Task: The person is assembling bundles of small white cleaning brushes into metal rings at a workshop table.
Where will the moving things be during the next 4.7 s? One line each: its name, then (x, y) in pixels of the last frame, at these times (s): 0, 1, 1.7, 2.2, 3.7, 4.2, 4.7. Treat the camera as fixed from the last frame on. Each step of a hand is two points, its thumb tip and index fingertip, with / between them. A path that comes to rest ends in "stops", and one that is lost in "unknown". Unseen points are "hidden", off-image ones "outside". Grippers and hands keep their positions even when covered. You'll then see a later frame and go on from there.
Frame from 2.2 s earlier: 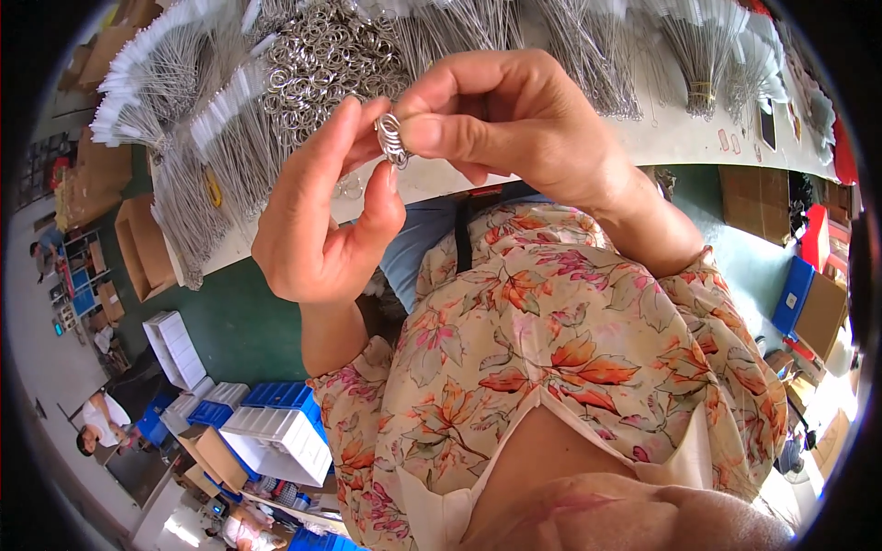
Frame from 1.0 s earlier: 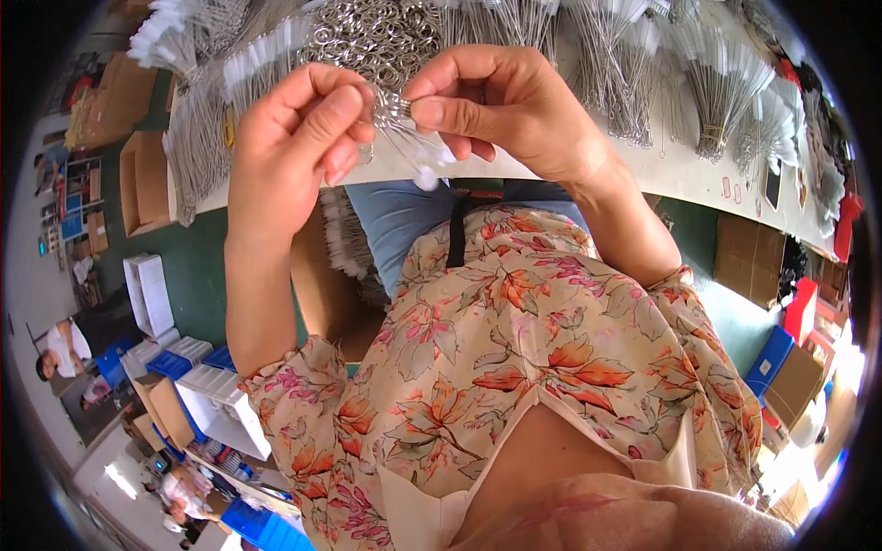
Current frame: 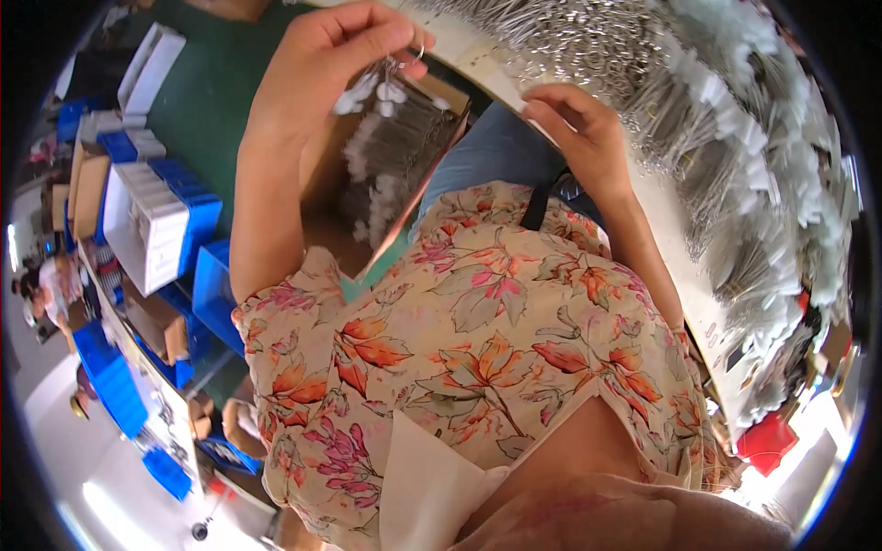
left hand: (411, 27)/(424, 38) (412, 63)/(439, 56) unknown
right hand: (539, 107)/(534, 97) (640, 131)/(632, 124) (791, 107)/(784, 105) unknown

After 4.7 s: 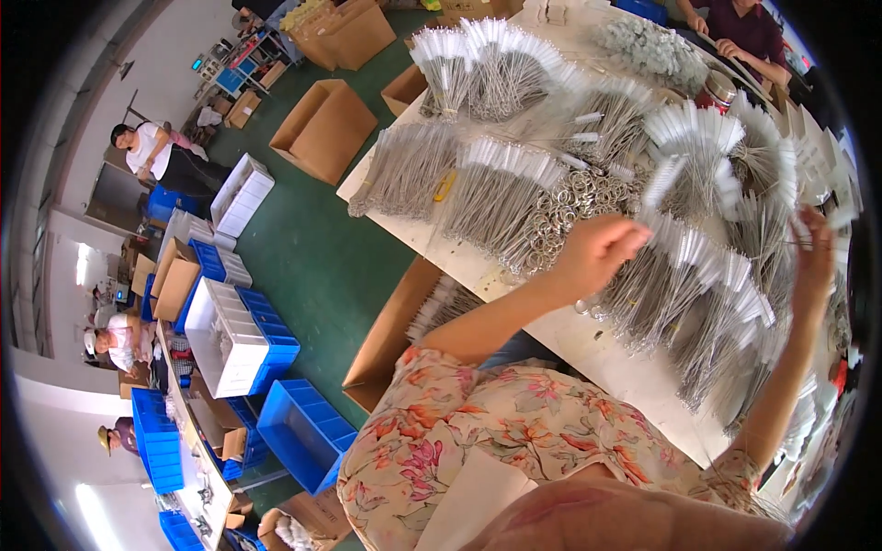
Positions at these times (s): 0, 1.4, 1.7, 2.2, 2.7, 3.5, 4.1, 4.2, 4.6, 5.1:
set of small white brushes on a metal ring: (801, 234) (629, 383) (697, 419) (670, 405) (653, 333) (633, 328) (656, 368) (669, 373) (623, 294) (608, 294)
white bristle brush with wire handle: (659, 193) (628, 383) hidden hidden hidden hidden hidden hidden hidden hidden
left hand: (641, 240)/(648, 233) (628, 359)/(627, 342) (599, 279)/(598, 264) (603, 267)/(595, 259) (627, 294)/(623, 289) (627, 305)/(633, 304) (622, 314)/(632, 312) (619, 318)/(632, 312) (596, 292)/(615, 266) (586, 286)/(606, 263)
right hand: (829, 253)/(816, 234) (632, 350)/(623, 359) (646, 389)/(645, 390) (631, 353)/(631, 355) (649, 324)/(642, 326) (637, 327)/(629, 325) (620, 342)/(621, 336) (620, 344)/(621, 337) (623, 302)/(617, 301) (612, 295)/(605, 294)

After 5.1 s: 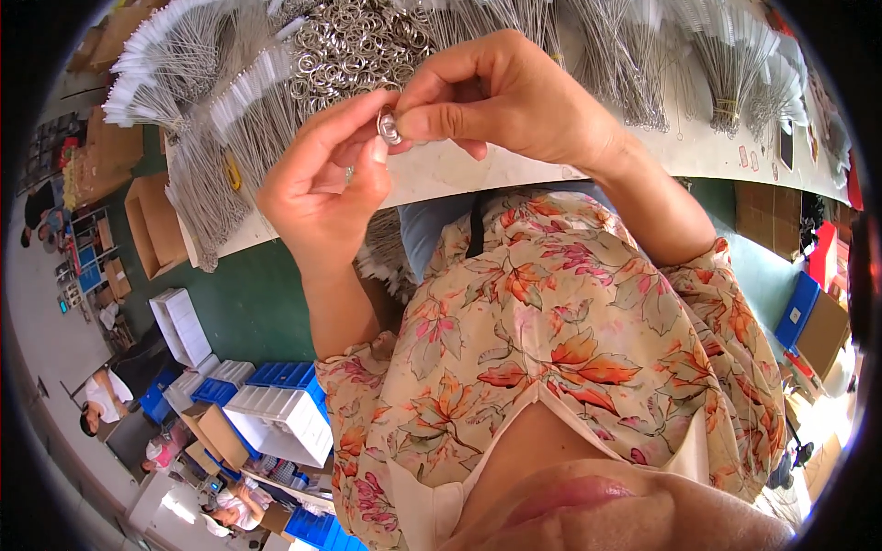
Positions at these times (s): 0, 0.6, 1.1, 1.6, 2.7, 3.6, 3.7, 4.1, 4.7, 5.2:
set of small white brushes on a metal ring: (393, 129) (575, 146) (555, 148) stops
bunch of white wire-handled brushes: hidden hidden hidden hidden (661, 18) (733, 35) (765, 57) (759, 41) (748, 12) (452, 156)
white bristle brush with wire handle: hidden hidden hidden hidden (211, 95) (212, 59) (202, 64) (293, 57) outside (381, 174)
left hand: (377, 141)/(365, 95) (222, 137)/(225, 127) (197, 175)/(199, 184) (213, 117)/(216, 124) (234, 112)/(238, 118) (234, 93)/(237, 83) (235, 92)/(236, 78) (310, 91)/(321, 77) (425, 59)/(431, 35) (417, 67)/(397, 53)
right hand: (408, 120)/(404, 125) (481, 150)/(477, 145) (493, 124)/(494, 118) outside/(514, 1) (659, 40)/(663, 52) (740, 55)/(733, 61) (776, 75)/(765, 74) (768, 108)/(771, 119) unknown

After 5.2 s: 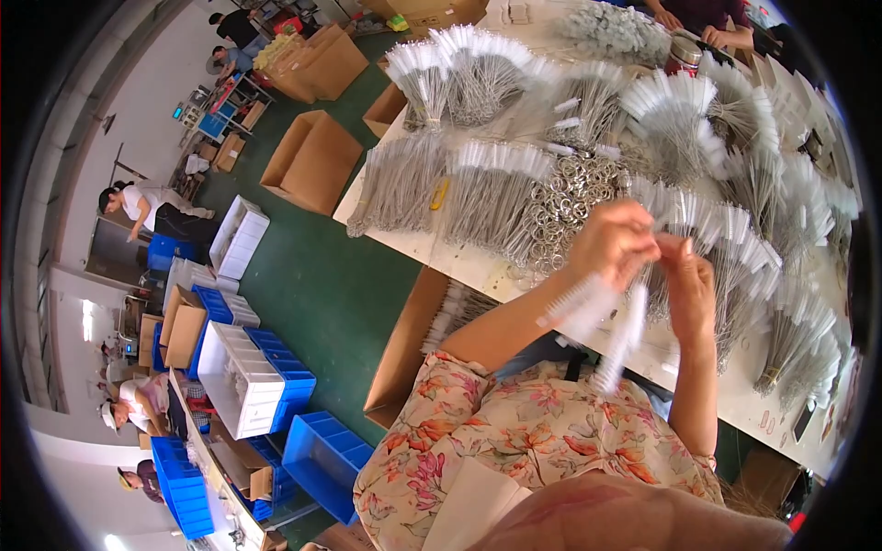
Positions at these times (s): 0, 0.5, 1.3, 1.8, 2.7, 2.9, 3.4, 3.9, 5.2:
set of small white brushes on a metal ring: (644, 346) (644, 346) (644, 346) (642, 345) (622, 311) (642, 299) (643, 287) (638, 281) (423, 354)
bunch of white wire-handled brushes: (630, 317) (703, 388) (754, 453) (743, 440) (629, 330) (655, 297) (651, 290) (645, 283) (423, 354)
left hand: (647, 254)/(645, 238) (673, 300)/(682, 201) (594, 331)/(584, 310) (597, 320)/(590, 316) (619, 300)/(638, 279) (629, 299)/(646, 267) (641, 273)/(660, 248) (637, 250)/(641, 247) (479, 331)/(474, 333)
right hand: (681, 247)/(660, 235) (664, 286)/(655, 291) (727, 396)/(730, 400) (720, 389)/(719, 389) (639, 329)/(626, 331) (669, 302)/(654, 301) (662, 301)/(650, 298) (662, 289)/(648, 284) (568, 335)/(569, 335)

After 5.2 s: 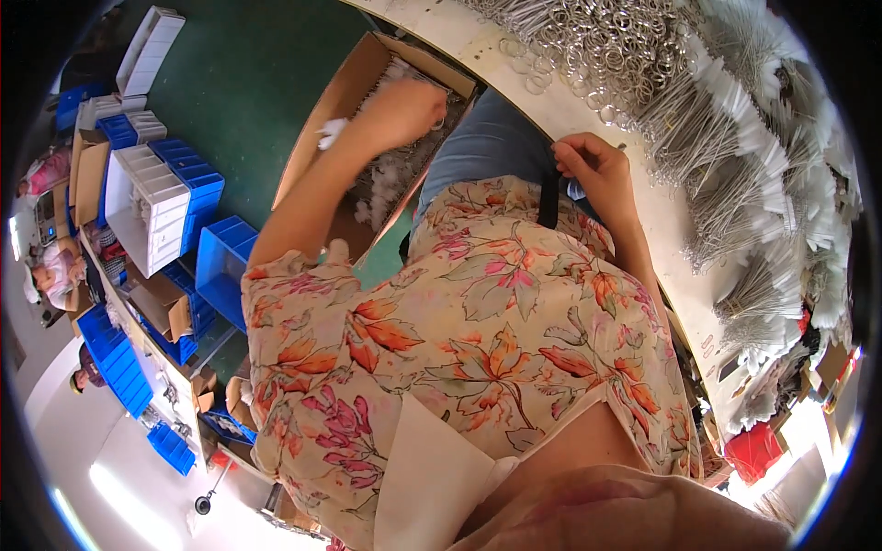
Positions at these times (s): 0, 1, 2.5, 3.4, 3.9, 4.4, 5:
right hand: (560, 146)/(557, 147) (737, 158)/(726, 152) outside unknown

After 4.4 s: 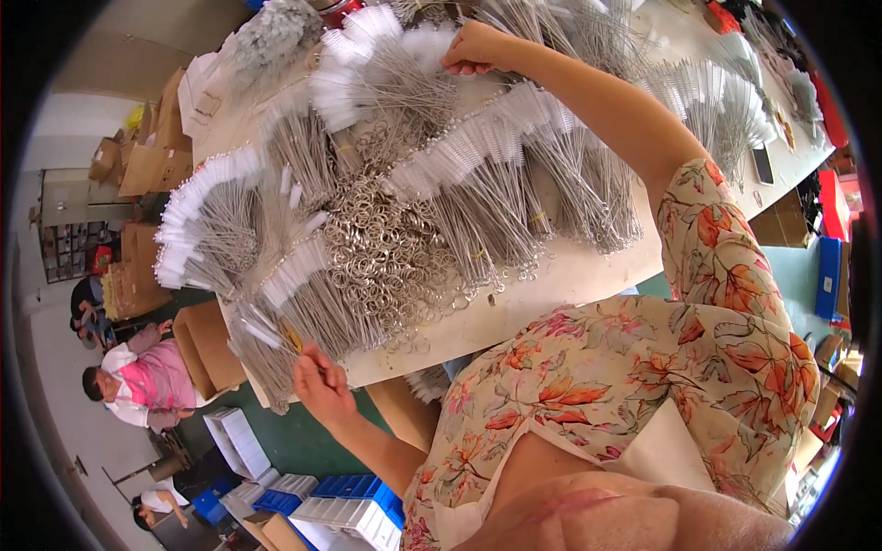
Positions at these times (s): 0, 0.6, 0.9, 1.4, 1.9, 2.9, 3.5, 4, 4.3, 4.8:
few thin white wire brushes: (269, 335) (318, 343) (314, 340) (307, 334) (315, 337) (324, 332) (336, 317) (332, 318) (332, 308) (346, 284)
left hand: (298, 360)/(308, 344) (347, 363)/(354, 351) (343, 378)/(349, 365) (338, 353)/(346, 339) (348, 357)/(352, 343) (357, 352)/(365, 340) (365, 340)/(374, 329) (363, 340)/(374, 328) (360, 334)/(371, 322) (366, 301)/(382, 290)
right hand: (442, 61)/(453, 70) (438, 56)/(450, 57) outside (544, 18)/(547, 12) (537, 4)/(542, 2) (528, 18)/(543, 24) outside outside (605, 11)/(603, 7) outside

